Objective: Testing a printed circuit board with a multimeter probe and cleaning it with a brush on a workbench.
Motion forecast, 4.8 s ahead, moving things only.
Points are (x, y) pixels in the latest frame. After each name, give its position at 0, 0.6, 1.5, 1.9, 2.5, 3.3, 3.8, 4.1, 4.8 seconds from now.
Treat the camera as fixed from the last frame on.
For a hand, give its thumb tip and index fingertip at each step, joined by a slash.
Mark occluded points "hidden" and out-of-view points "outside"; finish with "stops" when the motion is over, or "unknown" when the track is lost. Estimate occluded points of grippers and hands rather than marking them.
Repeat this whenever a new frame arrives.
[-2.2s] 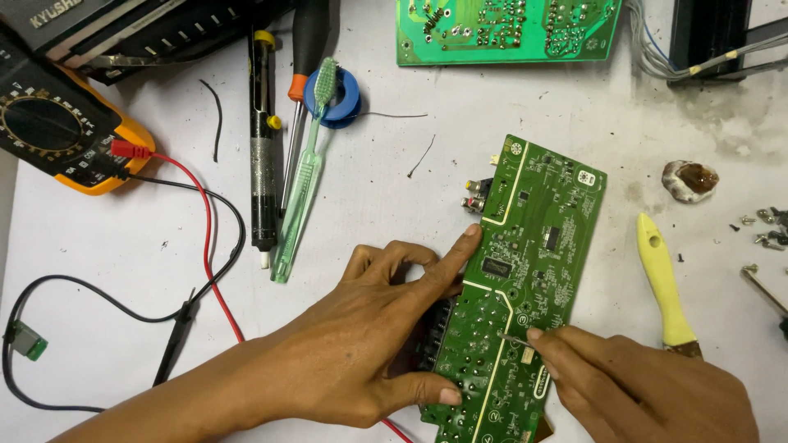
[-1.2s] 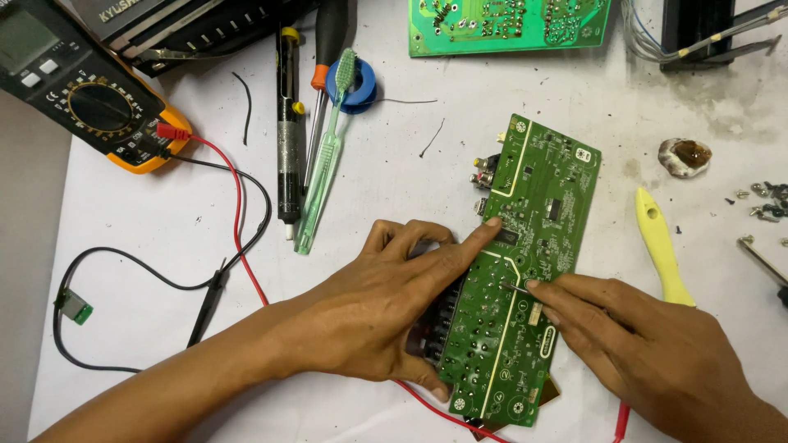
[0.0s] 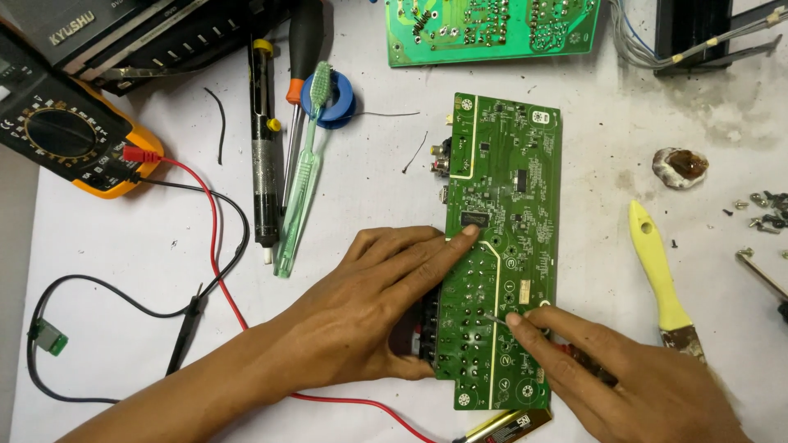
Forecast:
right hand: (561, 360)/(517, 322) (556, 441)/(520, 322) outside/(511, 319) (555, 395)/(514, 316) outside/(508, 317) outside/(510, 325) outside/(507, 318) outside/(507, 321) (518, 442)/(508, 316)

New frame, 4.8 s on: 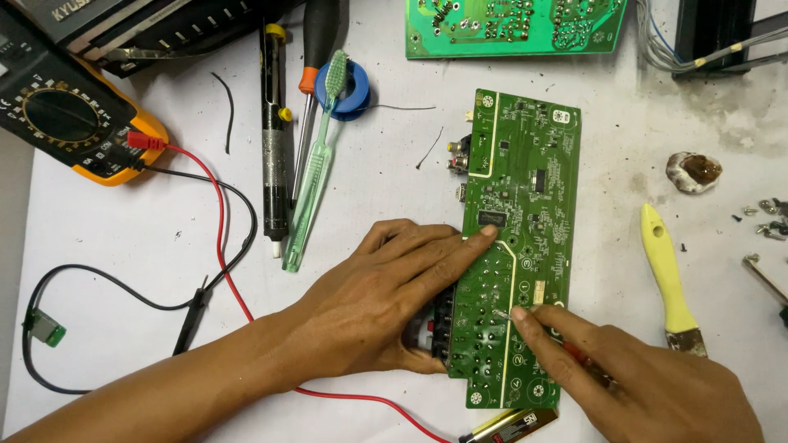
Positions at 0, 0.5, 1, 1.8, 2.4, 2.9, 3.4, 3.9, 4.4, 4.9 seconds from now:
left hand: (462, 380)/(492, 233) (464, 381)/(489, 234) (486, 384)/(480, 236) (487, 381)/(479, 238) (486, 384)/(479, 238) (485, 382)/(481, 237) (465, 382)/(481, 237) (464, 387)/(482, 238) (463, 387)/(481, 238) (469, 382)/(480, 238)
right hand: (525, 437)/(519, 312) (541, 401)/(522, 311) outside/(521, 313) (559, 370)/(527, 316) (577, 368)/(532, 314) (586, 365)/(546, 312) (584, 383)/(530, 320) outside/(526, 315) outside/(521, 315) outside/(523, 319)

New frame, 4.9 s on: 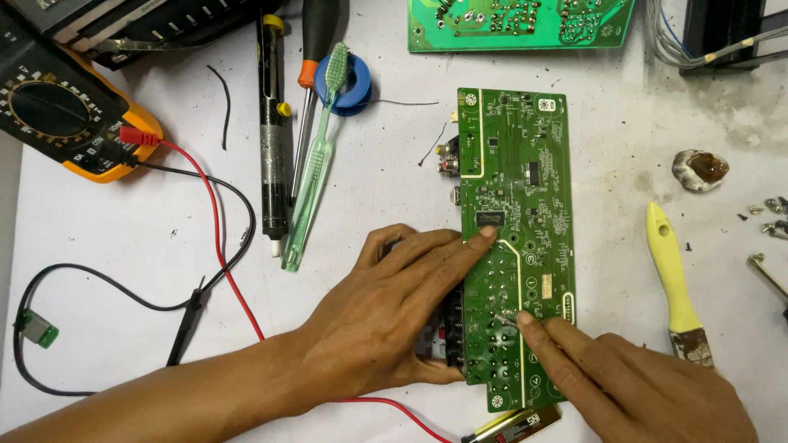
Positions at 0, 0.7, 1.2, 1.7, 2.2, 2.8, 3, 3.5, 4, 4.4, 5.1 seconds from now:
long dark green circuit board: (517, 247) (516, 250) (518, 249) (517, 249) (518, 249) (518, 250) (519, 250) (527, 258) (539, 272) (550, 276) (551, 282)
thin metal scraping tool: (553, 342) (552, 340) (555, 343) (553, 342) (552, 339) (554, 339) (555, 338) (557, 334) (560, 332) (571, 330) (560, 328)
left hand: (472, 383)/(484, 238) (472, 387)/(485, 239) (471, 385)/(485, 238) (473, 386)/(486, 237) (467, 386)/(487, 238) (470, 387)/(487, 238) (465, 387)/(489, 238) (466, 382)/(495, 241) (447, 377)/(487, 239) (452, 378)/(494, 245) (455, 383)/(497, 249)
right hand: outside/(526, 320) (555, 357)/(533, 311) (513, 438)/(526, 321) outside/(527, 313) outside/(530, 312) outside/(531, 313) outside/(529, 313) (557, 362)/(549, 312) (589, 372)/(540, 309) (597, 350)/(530, 318) (593, 348)/(526, 315)

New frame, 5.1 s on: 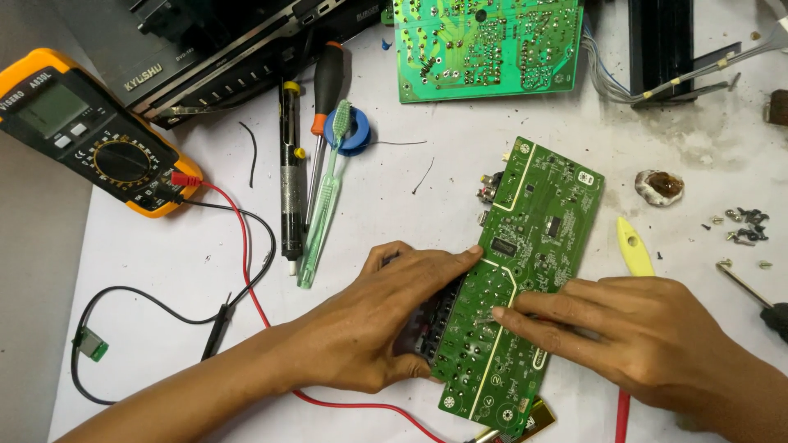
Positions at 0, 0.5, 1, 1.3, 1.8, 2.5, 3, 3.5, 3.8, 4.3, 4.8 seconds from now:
long dark green circuit board: (521, 283) (520, 282) (518, 279) (509, 269) (504, 267) (503, 267) (504, 268) (504, 269) (504, 270) (507, 281) (512, 280)
thin metal scraping tool: (533, 324) (529, 320) (528, 320) (537, 350) (536, 349) (532, 353) (528, 353) (530, 353) (529, 353) (569, 382) (563, 350)
left hand: (446, 377)/(473, 256) (444, 375)/(472, 256) (449, 376)/(472, 257) (464, 387)/(465, 261) (476, 387)/(464, 264) (473, 388)/(463, 265) (475, 388)/(462, 265) (473, 391)/(463, 265) (475, 389)/(463, 260) (471, 413)/(462, 272) (459, 358)/(409, 355)
right hand: (562, 339)/(504, 314) (553, 334)/(499, 311) (563, 335)/(501, 311) (549, 411)/(514, 335) outside/(511, 330) (533, 415)/(508, 333) (542, 398)/(506, 328) (547, 390)/(504, 329) outside/(505, 326) (577, 401)/(542, 350) (563, 357)/(547, 332)

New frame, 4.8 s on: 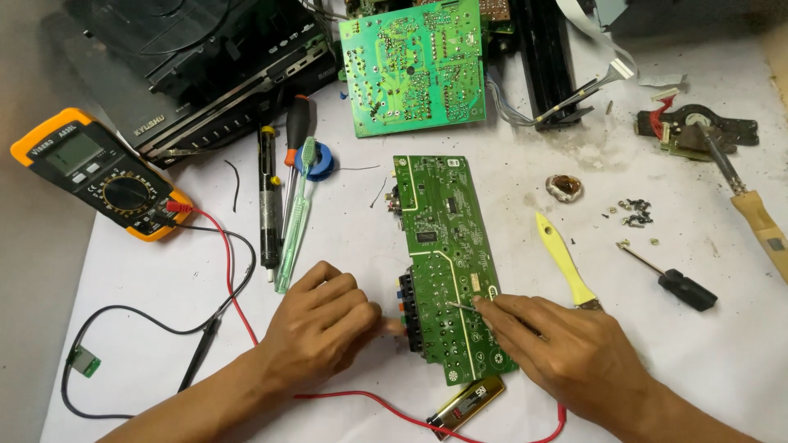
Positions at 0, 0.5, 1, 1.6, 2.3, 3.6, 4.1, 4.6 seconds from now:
thin metal scraping tool: (496, 316) (491, 322) (483, 334) (478, 337) (481, 334) (479, 331) stops
left hand: (406, 321)/(366, 325) (438, 389)/(408, 266) (432, 364)/(410, 259) (431, 369)/(411, 264) (431, 368)/(413, 264) (429, 365)/(411, 263) stops
right hand: (498, 324)/(481, 303) (500, 341)/(488, 320) (502, 354)/(459, 321) (469, 426)/(459, 324) (483, 354)/(465, 320) (501, 358)/(463, 319) (500, 349)/(459, 318) (489, 371)/(456, 313)

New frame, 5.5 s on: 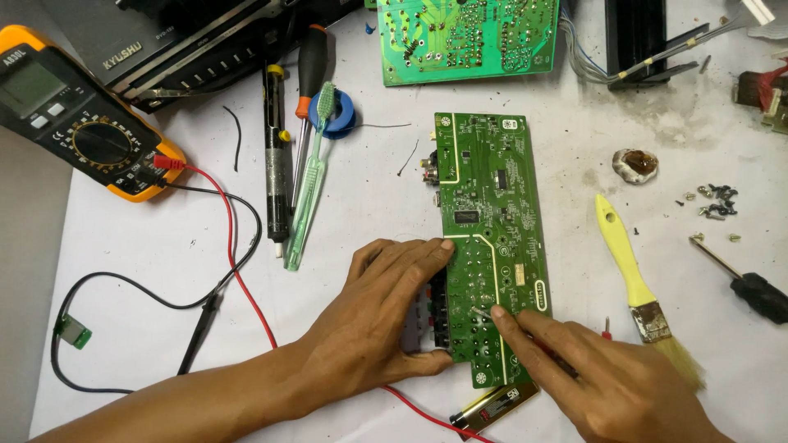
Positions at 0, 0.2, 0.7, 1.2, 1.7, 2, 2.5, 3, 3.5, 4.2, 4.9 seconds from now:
long dark green circuit board: (491, 246) (491, 247) (502, 253) stops
thin metal scraping tool: (526, 336) (527, 333) (531, 323) (527, 321) (525, 321) (524, 321) (525, 321) (522, 308) (523, 308) (538, 326) (528, 336)
left hand: (460, 362)/(450, 250) (459, 360)/(451, 253) (443, 360)/(457, 252) stops
right hand: (524, 416)/(505, 319) (543, 380)/(503, 313) (563, 337)/(503, 311) (559, 337)/(500, 308) (552, 341)/(497, 312) (551, 343)/(499, 311) (555, 340)/(499, 312) (537, 316)/(491, 300) (535, 317)/(496, 300) (564, 352)/(513, 315) (531, 408)/(509, 321)

